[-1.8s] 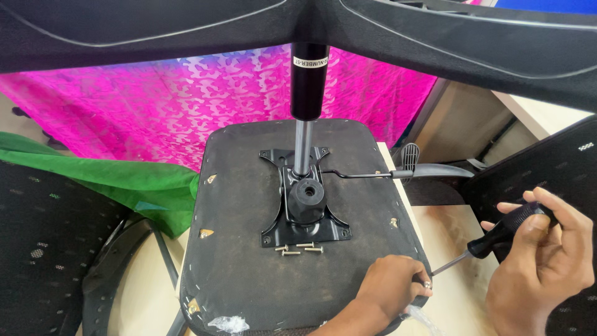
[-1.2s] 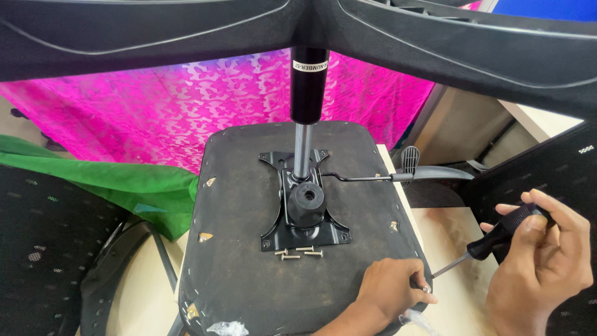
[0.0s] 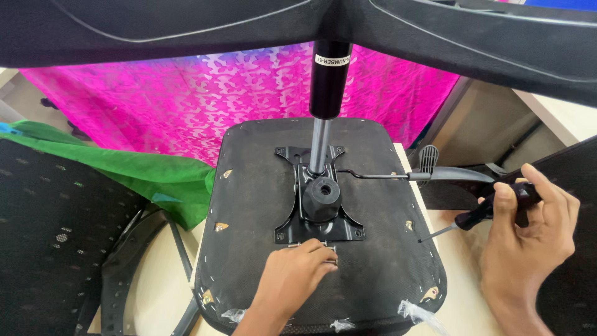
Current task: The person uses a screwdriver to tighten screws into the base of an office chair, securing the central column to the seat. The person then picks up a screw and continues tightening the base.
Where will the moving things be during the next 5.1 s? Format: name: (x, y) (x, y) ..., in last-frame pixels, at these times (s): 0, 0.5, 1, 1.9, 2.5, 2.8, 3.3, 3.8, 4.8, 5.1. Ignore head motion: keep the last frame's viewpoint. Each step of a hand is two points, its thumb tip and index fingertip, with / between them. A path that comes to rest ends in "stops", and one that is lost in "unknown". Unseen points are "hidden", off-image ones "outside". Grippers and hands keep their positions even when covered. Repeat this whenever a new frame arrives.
black-handled screwdriver: (476, 216) (466, 215) (456, 214) (453, 204) (449, 197) (445, 192) (447, 190) (446, 191) (440, 195) (448, 192)
silver screw: (331, 261) (307, 252) stops
left hand: (337, 266)/(332, 260) (314, 255)/(313, 238) (374, 274)/(380, 261) (413, 281)/(405, 241) (412, 283)/(405, 241) (412, 282)/(405, 241) (430, 233)/(410, 198) (455, 201)/(446, 170) (451, 208)/(445, 176) (458, 209)/(452, 176)
right hand: (502, 188)/(526, 168) (484, 191)/(501, 175) (454, 211)/(479, 175) (455, 198)/(482, 166) (458, 176)/(467, 157) (461, 172)/(466, 146) (470, 169)/(466, 148) (456, 177)/(460, 152) (446, 182)/(455, 158) (469, 184)/(465, 164)

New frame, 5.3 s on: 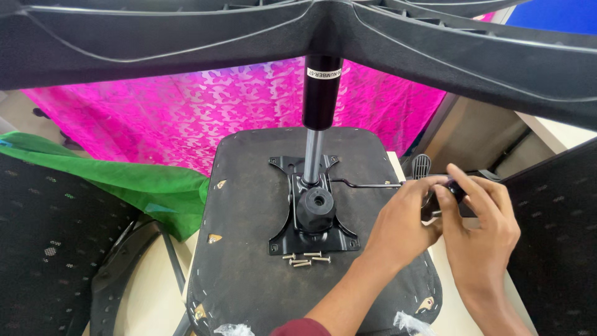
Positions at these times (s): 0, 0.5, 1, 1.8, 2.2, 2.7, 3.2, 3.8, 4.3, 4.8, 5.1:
left hand: (444, 218)/(441, 179) (441, 220)/(443, 179) (451, 219)/(448, 182) (445, 216)/(443, 177) (447, 221)/(444, 175) (452, 215)/(453, 179) (457, 217)/(452, 178) (446, 217)/(438, 186) (445, 221)/(445, 180) (450, 221)/(446, 182) (450, 219)/(448, 184)
right hand: (442, 189)/(452, 164) (447, 191)/(455, 166) (456, 196)/(461, 172) (446, 191)/(455, 166) (454, 185)/(461, 165) (460, 196)/(471, 170) (461, 190)/(459, 166) (443, 194)/(451, 172) (445, 195)/(451, 173) (445, 196)/(454, 172) (448, 197)/(456, 177)

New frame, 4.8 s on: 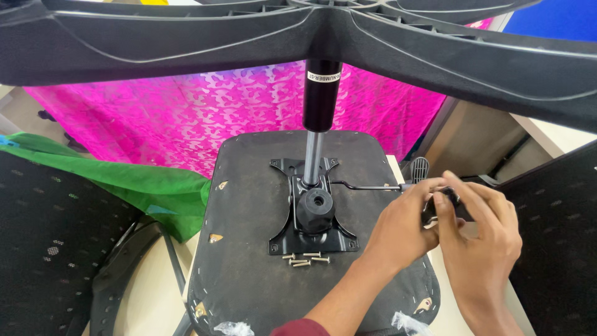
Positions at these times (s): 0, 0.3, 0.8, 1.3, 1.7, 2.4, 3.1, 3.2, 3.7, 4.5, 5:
left hand: (446, 222)/(442, 184) (446, 220)/(444, 186) (438, 218)/(432, 187) (436, 216)/(433, 184) (442, 214)/(438, 185) (441, 214)/(442, 179) (437, 219)/(430, 190) (440, 220)/(438, 180) (446, 216)/(446, 173) (434, 215)/(432, 185) (436, 213)/(426, 189)
right hand: (440, 197)/(450, 174) (443, 199)/(451, 179) (434, 198)/(441, 179) (439, 191)/(450, 165) (440, 193)/(451, 171) (449, 192)/(450, 172) (436, 194)/(447, 173) (444, 187)/(455, 166) (452, 188)/(459, 163) (432, 191)/(445, 163) (433, 188)/(437, 168)

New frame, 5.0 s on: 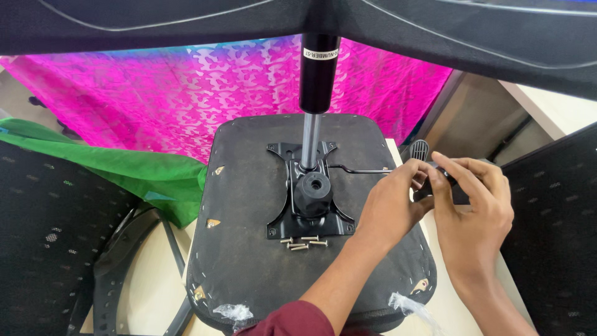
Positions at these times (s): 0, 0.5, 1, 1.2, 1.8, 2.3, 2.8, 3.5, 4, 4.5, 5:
black-handled screwdriver: (425, 188) (428, 187) (428, 184) (434, 181) (428, 185) (431, 186) (431, 184) (441, 178) (437, 181) (430, 185) (429, 185)
left hand: (438, 199)/(427, 174) (438, 203)/(439, 169) (438, 195)/(436, 164) (441, 196)/(437, 167) (435, 198)/(432, 172) (439, 201)/(434, 174) stops
right hand: (436, 173)/(440, 152) (439, 172)/(452, 146) (439, 168)/(452, 143) (448, 173)/(451, 151) (437, 167)/(443, 151) (440, 166)/(450, 143) (441, 168)/(449, 146) (456, 174)/(460, 149) (453, 172)/(461, 149) (443, 171)/(452, 153) (438, 169)/(447, 147)

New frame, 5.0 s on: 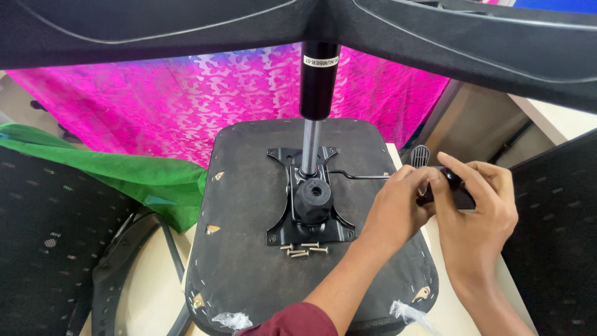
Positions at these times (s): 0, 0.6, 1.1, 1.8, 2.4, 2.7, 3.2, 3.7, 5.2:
black-handled screwdriver: (428, 190) (436, 186) (439, 187) (436, 185) (437, 181) (432, 183) (438, 182) (445, 181) (434, 186)
left hand: (437, 203)/(437, 178) (442, 202)/(440, 167) (442, 203)/(443, 169) (442, 202)/(438, 169) (443, 198)/(438, 164) (440, 196)/(437, 168) (444, 197)/(441, 160) (448, 201)/(451, 166) (442, 203)/(433, 176)
right hand: (437, 175)/(446, 153) (449, 178)/(461, 153) (452, 177)/(454, 153) (449, 169)/(460, 141) (448, 171)/(451, 144) (444, 167)/(451, 141) (451, 171)/(474, 139) (461, 174)/(474, 145) (443, 166)/(452, 150)

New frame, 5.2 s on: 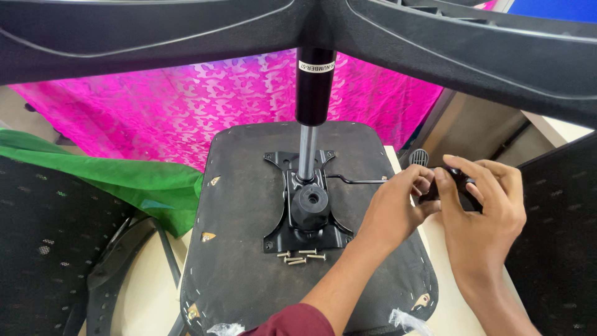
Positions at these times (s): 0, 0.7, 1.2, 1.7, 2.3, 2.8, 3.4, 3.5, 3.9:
black-handled screwdriver: (433, 189) (444, 185) (441, 185) (439, 186) (434, 188) (434, 189) (439, 193) (440, 195) (443, 196)
left hand: (440, 207)/(431, 179) (443, 203)/(445, 175) (442, 205)/(436, 184) (444, 204)/(440, 181) (442, 204)/(436, 184) (441, 206)/(439, 177) (404, 236)/(394, 220) (407, 233)/(399, 220) (408, 236)/(401, 223)
right hand: (441, 171)/(451, 154) (462, 171)/(463, 146) (456, 166)/(463, 142) (452, 170)/(461, 148) (444, 168)/(458, 142) (444, 172)/(451, 150) (451, 173)/(461, 150) (454, 173)/(464, 151) (460, 174)/(467, 153)

